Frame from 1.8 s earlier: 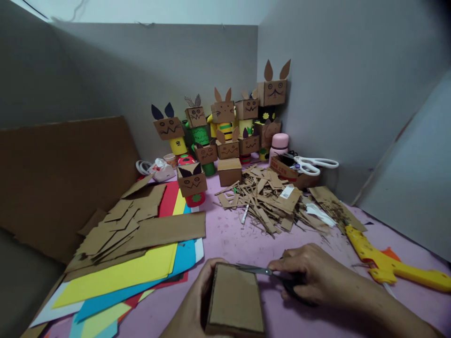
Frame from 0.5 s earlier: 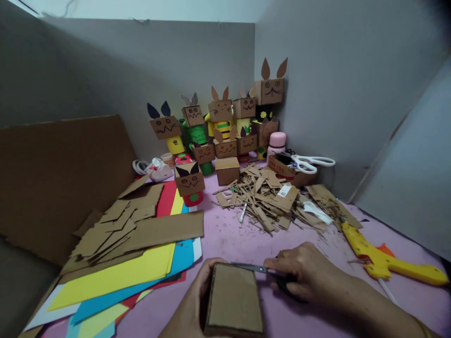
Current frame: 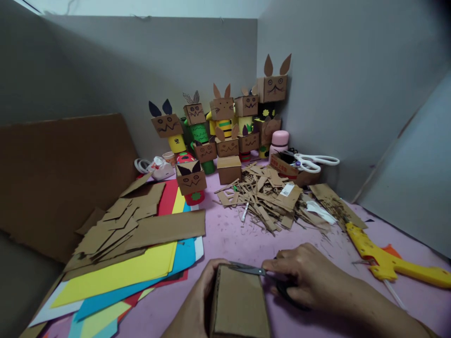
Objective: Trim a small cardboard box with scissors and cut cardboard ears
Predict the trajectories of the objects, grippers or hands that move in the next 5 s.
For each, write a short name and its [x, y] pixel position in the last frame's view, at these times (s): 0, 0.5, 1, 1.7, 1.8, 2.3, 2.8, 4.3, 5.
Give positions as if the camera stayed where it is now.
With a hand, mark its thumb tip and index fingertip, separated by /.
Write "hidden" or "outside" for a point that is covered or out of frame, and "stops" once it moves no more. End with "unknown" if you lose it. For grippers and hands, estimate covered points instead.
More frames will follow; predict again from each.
small cardboard box: [240, 302] [239, 303] [222, 293] [191, 262] [186, 267] [168, 278] [154, 277] [222, 274] [228, 297]
black-handled scissors: [272, 276] [273, 275] [270, 240] [277, 238] [278, 238] [277, 268] [265, 325] stops
left hand: outside/[242, 282] outside/[238, 281] [205, 300]/[219, 264] [171, 260]/[191, 249] [167, 260]/[191, 252] [163, 277]/[182, 265] [165, 279]/[188, 268] [215, 327]/[200, 244] [232, 326]/[208, 253]
right hand: [278, 286]/[265, 284] [283, 282]/[273, 288] [268, 253]/[261, 228] [266, 246]/[264, 226] [267, 246]/[266, 225] [266, 294]/[259, 274] [266, 331]/[246, 317] [241, 257]/[224, 244] [249, 269]/[232, 259]

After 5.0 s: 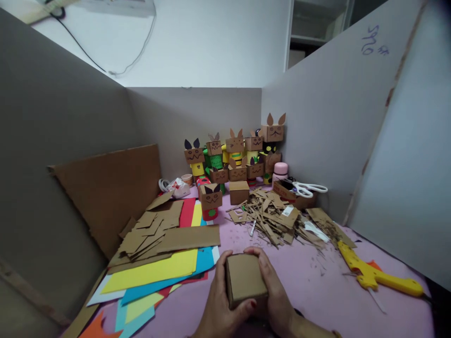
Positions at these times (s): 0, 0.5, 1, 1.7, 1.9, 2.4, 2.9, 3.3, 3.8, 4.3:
small cardboard box: [246, 282] [225, 260] [215, 266] [203, 266] [205, 264] [204, 265] [238, 261] [245, 254] [246, 268] [248, 265]
black-handled scissors: [274, 327] [274, 327] [274, 327] [310, 297] [308, 298] [321, 303] [338, 309] stops
left hand: [250, 301]/[229, 253] [230, 269]/[203, 243] [221, 271]/[192, 249] [210, 265]/[177, 255] [211, 266]/[179, 254] [209, 267]/[177, 257] [245, 270]/[212, 253] [252, 273]/[217, 250] [246, 280]/[229, 253] [251, 281]/[226, 251]
right hand: [261, 258]/[248, 256] [270, 238]/[259, 232] [260, 260]/[259, 266] [326, 311]/[307, 296] [305, 314]/[291, 303] [253, 255]/[242, 245] [244, 272]/[244, 236] [263, 241]/[247, 246] [255, 254]/[250, 238] [259, 246]/[239, 249]

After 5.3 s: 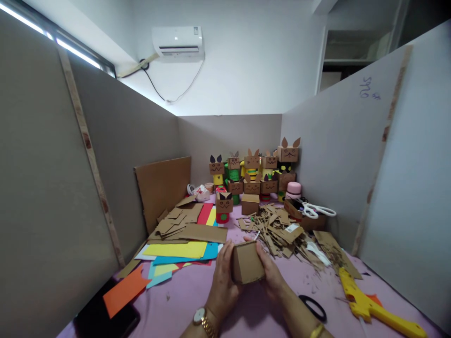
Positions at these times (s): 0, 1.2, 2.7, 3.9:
small cardboard box: [247, 263] [240, 258] [243, 254] [238, 257]
left hand: [241, 275]/[233, 245] [245, 273]/[227, 242] [242, 273]/[227, 242] [238, 275]/[248, 272]
right hand: [257, 243]/[245, 239] [250, 256]/[251, 239] [250, 257]/[250, 234] [238, 275]/[244, 240]

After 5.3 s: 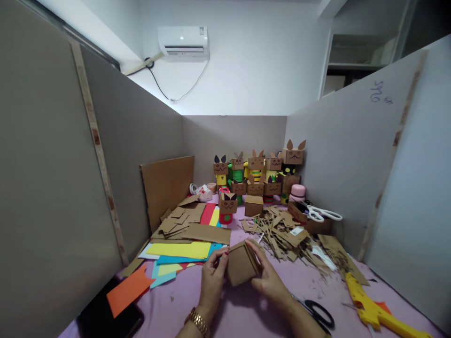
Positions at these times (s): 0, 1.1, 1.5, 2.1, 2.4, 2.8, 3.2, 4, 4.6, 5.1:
small cardboard box: [242, 264] [246, 267] [244, 258] [242, 259] [241, 258] [238, 257] [241, 260] [238, 260] [244, 272] [244, 276]
left hand: [228, 253]/[230, 254] [245, 273]/[236, 249] [246, 274]/[231, 245] [247, 273]/[227, 242] [246, 273]/[226, 242] [241, 267]/[225, 242] [242, 271]/[226, 242] [240, 269]/[227, 245] [240, 266]/[235, 250] [237, 260]/[238, 254]
right hand: [251, 282]/[246, 244] [259, 248]/[243, 254] [253, 258]/[252, 240] [250, 264]/[249, 238] [256, 254]/[249, 239] [249, 269]/[249, 239] [248, 278]/[251, 243] [250, 280]/[247, 244] [243, 267]/[246, 245] [247, 261]/[242, 260]

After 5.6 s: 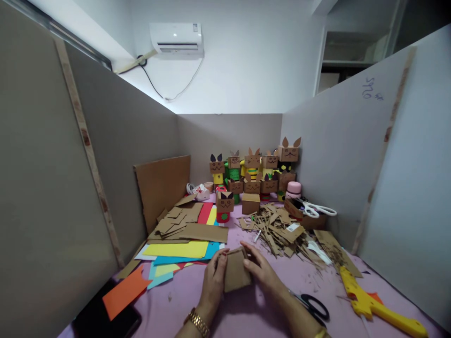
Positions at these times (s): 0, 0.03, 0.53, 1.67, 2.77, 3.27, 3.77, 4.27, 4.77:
small cardboard box: [237, 269] [237, 270] [248, 263] [241, 249] [236, 262] [235, 258] [235, 258] [237, 256] [240, 254]
left hand: [223, 253]/[229, 251] [222, 253]/[229, 250] [247, 282]/[232, 246] [224, 253]/[228, 243] [217, 250]/[225, 241] [221, 250]/[234, 247] [220, 249]/[232, 247] [228, 257]/[226, 244] [235, 272]/[230, 245]
right hand: [245, 261]/[243, 243] [246, 259]/[244, 243] [256, 248]/[244, 253] [242, 268]/[254, 237] [236, 281]/[247, 237] [250, 258]/[250, 237] [249, 257]/[246, 241] [246, 262]/[247, 239] [252, 261]/[253, 237]

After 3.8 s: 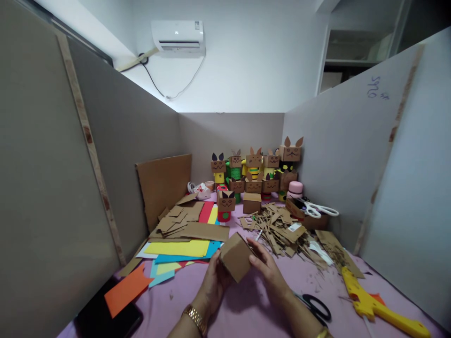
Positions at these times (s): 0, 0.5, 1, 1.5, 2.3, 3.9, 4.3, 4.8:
small cardboard box: [236, 257] [239, 255] [242, 253] [246, 251] [246, 249] [239, 257] [244, 252] [240, 251]
left hand: [222, 248]/[233, 246] [230, 256]/[227, 243] [237, 271]/[231, 244] [237, 280]/[258, 276] [232, 272]/[249, 264] [240, 277]/[227, 241] [232, 260]/[225, 239] [240, 261]/[226, 236]
right hand: [251, 256]/[248, 240] [248, 261]/[248, 238] [254, 260]/[254, 237] [260, 264]/[253, 235] [262, 267]/[254, 233] [259, 250]/[257, 233] [253, 254]/[254, 239] [245, 265]/[256, 234]

